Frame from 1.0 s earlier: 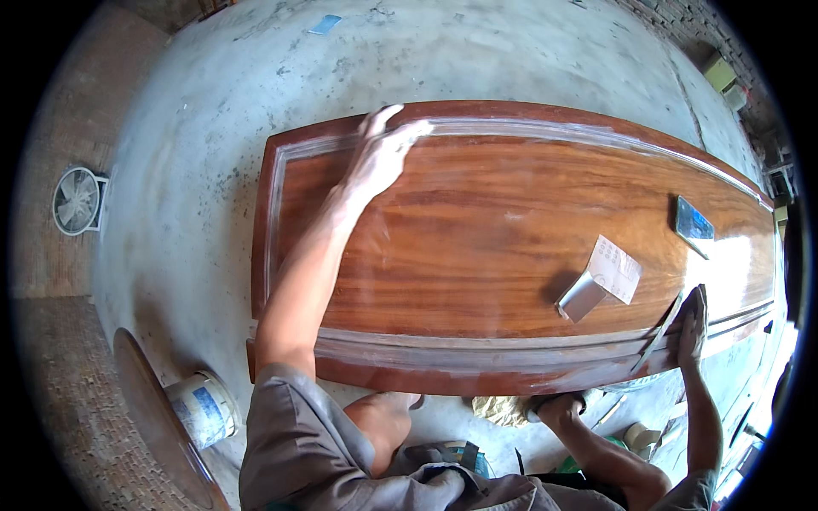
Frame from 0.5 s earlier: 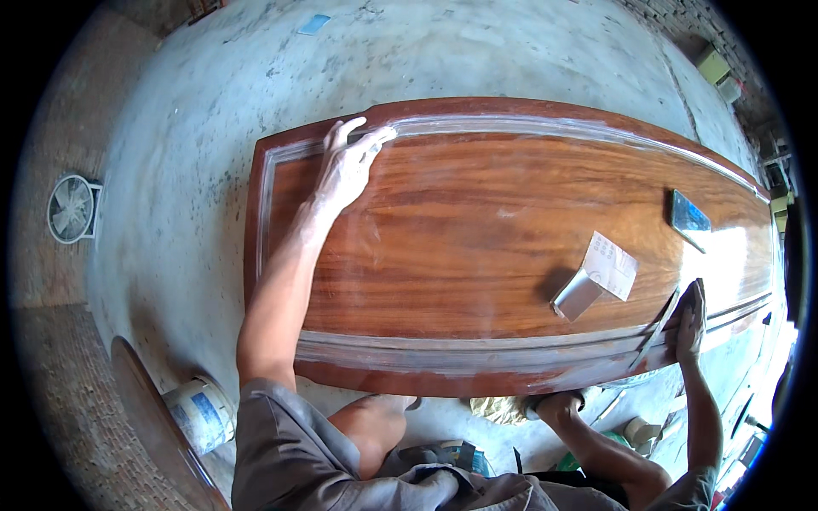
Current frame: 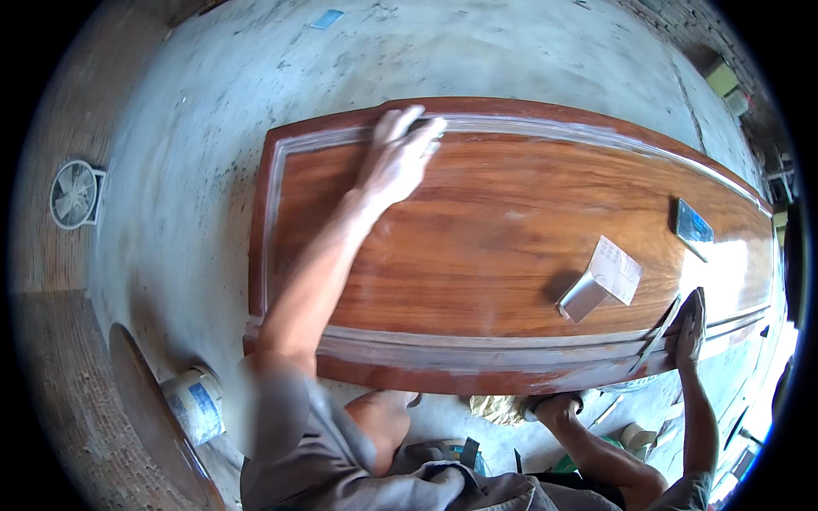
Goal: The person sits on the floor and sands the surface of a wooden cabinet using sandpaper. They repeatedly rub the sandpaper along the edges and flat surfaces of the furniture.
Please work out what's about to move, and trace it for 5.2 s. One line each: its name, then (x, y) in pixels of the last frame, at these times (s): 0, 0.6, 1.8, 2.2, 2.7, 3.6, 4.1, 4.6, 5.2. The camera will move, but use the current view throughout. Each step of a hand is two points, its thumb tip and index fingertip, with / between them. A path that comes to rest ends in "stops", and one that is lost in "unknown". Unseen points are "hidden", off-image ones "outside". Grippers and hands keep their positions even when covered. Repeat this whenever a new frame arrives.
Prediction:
small folded sandpaper piece: (437, 125) (371, 130) (329, 133) (317, 135) (319, 139) (457, 123) (574, 133) (633, 147) (609, 140)
left hand: (413, 143)/(422, 124) (370, 146)/(383, 126) (311, 147)/(314, 129) (297, 152)/(301, 135) (317, 153)/(322, 138) (445, 129)/(461, 118) (563, 142)/(581, 134) (622, 152)/(633, 150) (598, 150)/(617, 145)

